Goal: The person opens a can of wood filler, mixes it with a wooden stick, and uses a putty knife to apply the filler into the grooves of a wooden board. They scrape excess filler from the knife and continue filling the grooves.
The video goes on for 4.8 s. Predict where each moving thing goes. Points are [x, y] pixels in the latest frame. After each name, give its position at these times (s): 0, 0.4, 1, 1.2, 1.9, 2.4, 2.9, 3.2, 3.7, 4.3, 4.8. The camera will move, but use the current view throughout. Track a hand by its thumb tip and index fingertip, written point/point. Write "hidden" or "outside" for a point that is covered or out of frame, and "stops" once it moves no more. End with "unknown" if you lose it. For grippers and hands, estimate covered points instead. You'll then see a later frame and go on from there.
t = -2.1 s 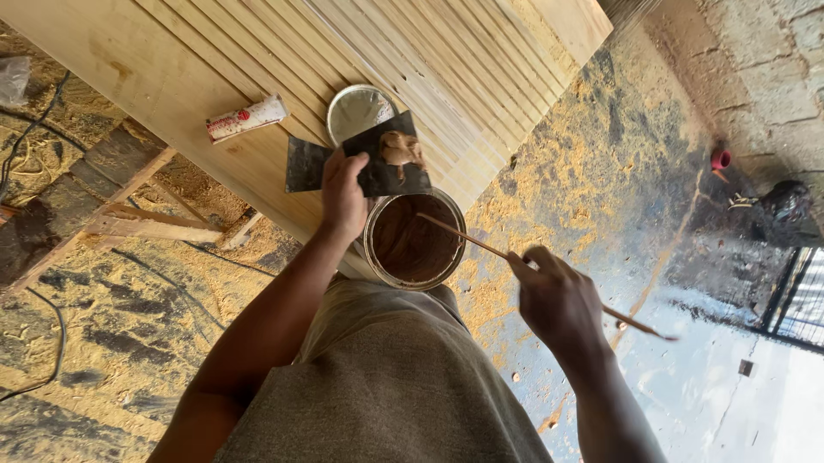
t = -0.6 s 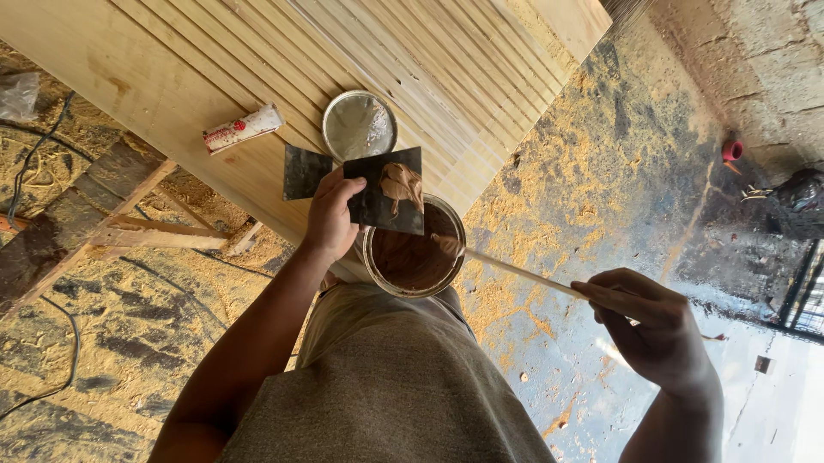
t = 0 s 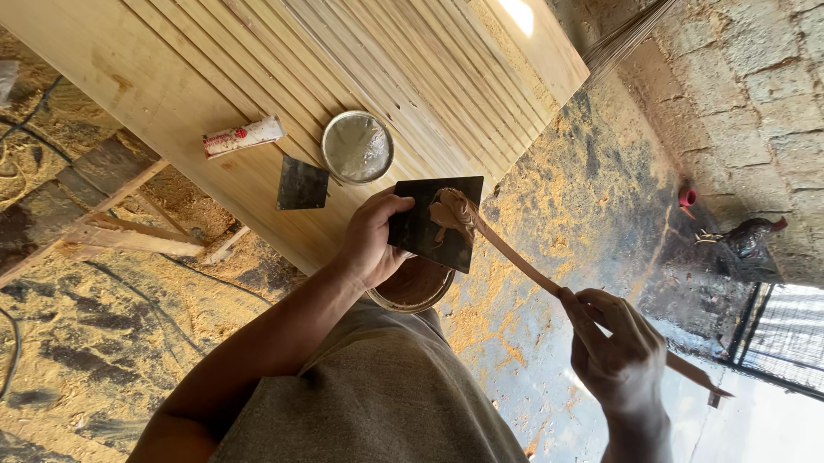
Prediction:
wooden stick: [586, 309] [611, 301] [572, 308] [589, 303] [538, 303] [546, 300] [533, 300] [492, 289] [505, 294] [494, 305] [469, 296]
metal scraper with brown filler: [436, 221] [427, 209] [430, 215] [427, 208] [431, 227] [434, 222] [433, 217] [442, 220] [426, 215] [418, 241] [386, 234]
left hand: [404, 198]/[421, 196] [396, 195]/[409, 199] [401, 201]/[409, 208] [398, 197]/[405, 205] [404, 203]/[411, 214] [404, 201]/[410, 212] [404, 197]/[413, 207] [413, 204]/[421, 212] [394, 196]/[412, 201] [390, 242]/[407, 248] [357, 231]/[377, 238]
right hand: [579, 300]/[561, 294] [624, 306]/[603, 302] [577, 306]/[559, 298] [597, 308]/[583, 299] [557, 313]/[543, 298] [559, 319]/[550, 298] [541, 321]/[526, 304] [495, 315]/[493, 296] [513, 317]/[513, 297] [503, 333]/[494, 315] [481, 331]/[474, 312]

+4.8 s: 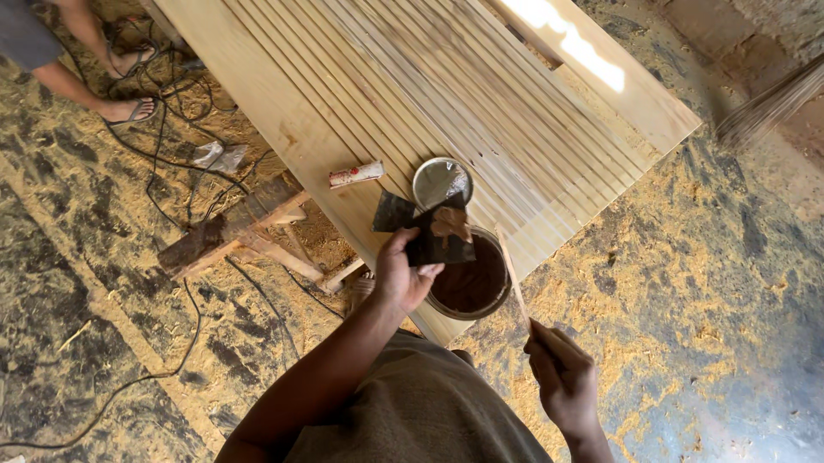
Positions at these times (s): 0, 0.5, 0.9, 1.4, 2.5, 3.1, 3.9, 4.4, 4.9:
wood filler can: [466, 278] [466, 278] [466, 278] [466, 278] [466, 278] [466, 278] [466, 278] [440, 255] [419, 222]
round metal lid: [442, 183] [442, 183] [442, 183] [442, 183] [488, 110] [464, 269] [459, 273] [455, 257] [435, 196]
wooden stick: [521, 309] [493, 291] [470, 289] [441, 196] [556, 108] [403, 283] [484, 263] [463, 248] [442, 172]
metal scraper with brown filler: [439, 233] [369, 148] [365, 144] [349, 163] [344, 173] [389, 170] [319, 149] [330, 163] [326, 204]
left hand: [416, 228]/[430, 234] [344, 137]/[363, 132] [342, 133]/[358, 135] [330, 147]/[342, 150] [321, 157]/[334, 155] [370, 155]/[383, 151] [294, 137]/[312, 135] [308, 152]/[323, 151] [307, 211]/[311, 196]
right hand: [532, 347]/[526, 327] [501, 321]/[509, 307] [457, 320]/[470, 312] [408, 205]/[405, 215] [508, 123]/[515, 124] [420, 284]/[420, 278] [453, 270]/[481, 275] [407, 278]/[491, 244] [392, 236]/[456, 167]

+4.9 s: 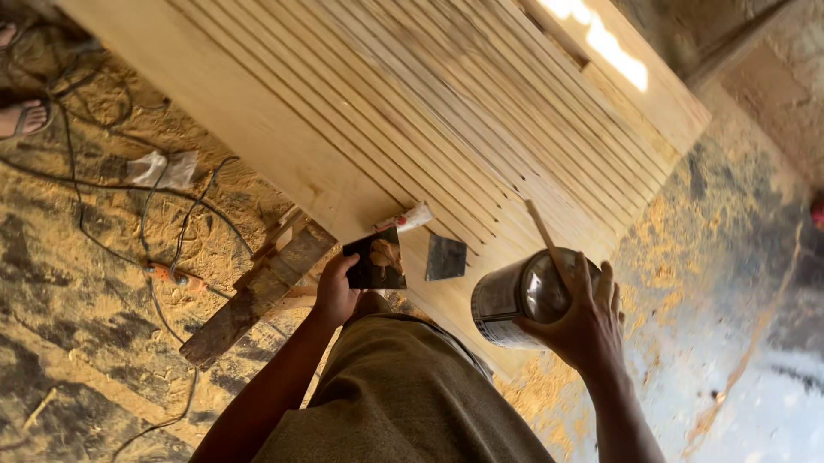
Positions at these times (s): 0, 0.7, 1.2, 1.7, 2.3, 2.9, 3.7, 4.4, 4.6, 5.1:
wood filler can: [521, 298] [281, 131] [304, 132] stops
round metal lid: [556, 286] [278, 114] [292, 111] stops
wooden stick: [556, 257] [267, 90] [318, 114] stops
metal scraper with brown filler: [376, 260] [339, 302] [348, 296] [360, 289] [481, 320] [522, 355] [516, 362] stops
plain dark metal scraper: [445, 256] [445, 256] [445, 256] [451, 257] [547, 355] [561, 439] [546, 437] [558, 409] [528, 379] [573, 428]
white and red tube: [407, 219] [407, 219] [407, 219] [407, 219] [407, 219] [407, 219] [407, 219] [405, 227] [467, 281] [570, 344]
left hand: [362, 275]/[362, 258] [325, 321]/[316, 303] [321, 300]/[332, 287] [341, 301]/[340, 290] [463, 309]/[467, 309] [514, 356]/[513, 346] [475, 309]/[465, 285] [411, 235]/[415, 203] [472, 281]/[466, 239] [566, 341]/[585, 294]
right hand: [516, 331]/[573, 252] [284, 178]/[275, 62] [470, 175]/[461, 165] [447, 275]/[471, 240] [541, 361]/[542, 341] [557, 444]/[557, 434] [556, 434]/[550, 430] [563, 409]/[558, 404] [531, 380]/[529, 370] [567, 430]/[574, 420]

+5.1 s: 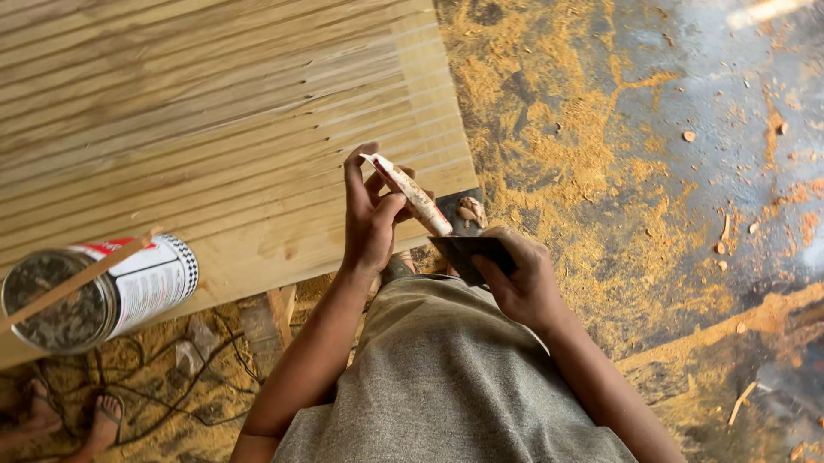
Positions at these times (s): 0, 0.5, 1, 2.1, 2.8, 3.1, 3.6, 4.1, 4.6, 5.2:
plain dark metal scraper: [471, 256] [505, 266] [532, 260] [539, 234] [537, 227] [527, 211] [530, 214] [524, 221] [529, 216] [532, 211]
white and red tube: [409, 194] [460, 193] [476, 189] [478, 172] [479, 160] [490, 155] [491, 158] [502, 163] [505, 160] [518, 166]
left hand: [401, 198]/[375, 144] [456, 199]/[433, 134] [496, 206]/[427, 125] [494, 189]/[412, 109] [477, 197]/[427, 89] [485, 180]/[437, 76] [493, 175]/[436, 78] [493, 186]/[448, 81] [497, 189]/[454, 78] [505, 197]/[480, 86]
right hand: [476, 257]/[473, 244] [520, 265]/[528, 258] [554, 260]/[563, 253] [562, 237]/[568, 232] [555, 228]/[557, 217] [549, 222]/[544, 211] [554, 228]/[549, 216] [542, 230]/[536, 217] [553, 222]/[551, 212] [553, 213]/[554, 196]

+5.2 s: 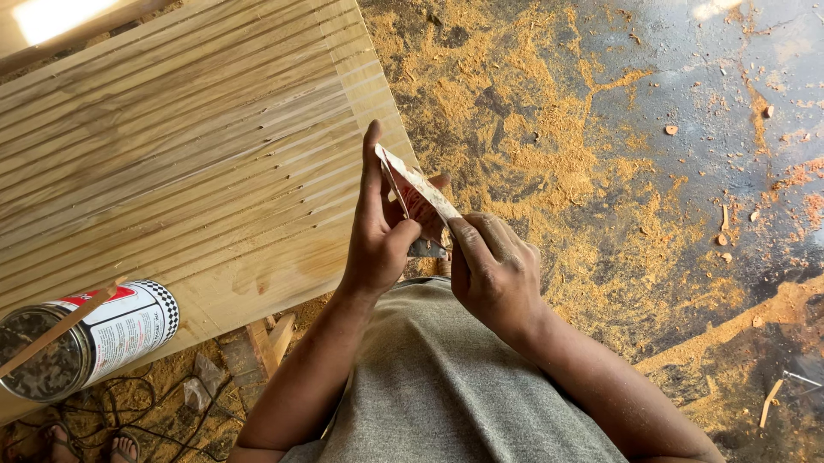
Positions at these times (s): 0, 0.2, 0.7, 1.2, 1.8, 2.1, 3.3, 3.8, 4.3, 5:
plain dark metal scraper: [448, 231] [446, 232] [451, 237] [460, 234] [458, 228] [461, 233] [469, 234] [471, 231] [471, 229] [475, 235]
white and red tube: [415, 193] [410, 188] [408, 186] [415, 184] [423, 182] [419, 181] [425, 180] [435, 182] stops
left hand: [413, 222]/[369, 125] [407, 226]/[365, 123] [404, 236]/[369, 124] [413, 230]/[378, 120] [427, 223]/[389, 118] [420, 233]/[389, 113] [416, 223]/[373, 107] [423, 229]/[380, 109] stops
right hand: [456, 233]/[451, 218] [448, 235]/[447, 221] [445, 241]/[439, 226] [461, 232]/[461, 221] [455, 231]/[449, 217] [467, 230]/[462, 218] [467, 233]/[465, 227] [476, 233]/[479, 226] [479, 230]/[483, 225] [481, 233]/[485, 230]

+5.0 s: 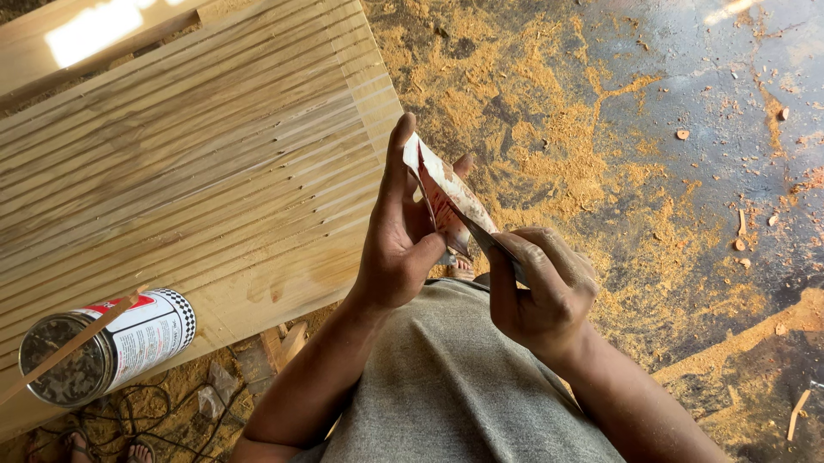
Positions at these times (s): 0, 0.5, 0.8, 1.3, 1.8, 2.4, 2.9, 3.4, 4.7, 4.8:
plain dark metal scraper: [487, 242] [492, 252] [488, 230] [482, 203] [489, 220] [487, 218] [497, 198] [499, 204] [500, 219] [498, 221]
left hand: [438, 235]/[397, 123] [443, 236]/[402, 121] [461, 233]/[417, 127] [456, 240]/[424, 135] [468, 246]/[429, 134] [481, 230]/[424, 139] [479, 234]/[431, 140] [480, 232]/[433, 130] [483, 229]/[424, 135] [481, 227]/[422, 136]
right hand: [492, 240]/[496, 237] [501, 244]/[501, 237] [493, 223]/[494, 221] [487, 208]/[487, 199] [486, 223]/[489, 218] [485, 219]/[492, 205] [493, 196]/[497, 186] [500, 204]/[500, 185] [506, 216]/[511, 207] [505, 216]/[509, 206]

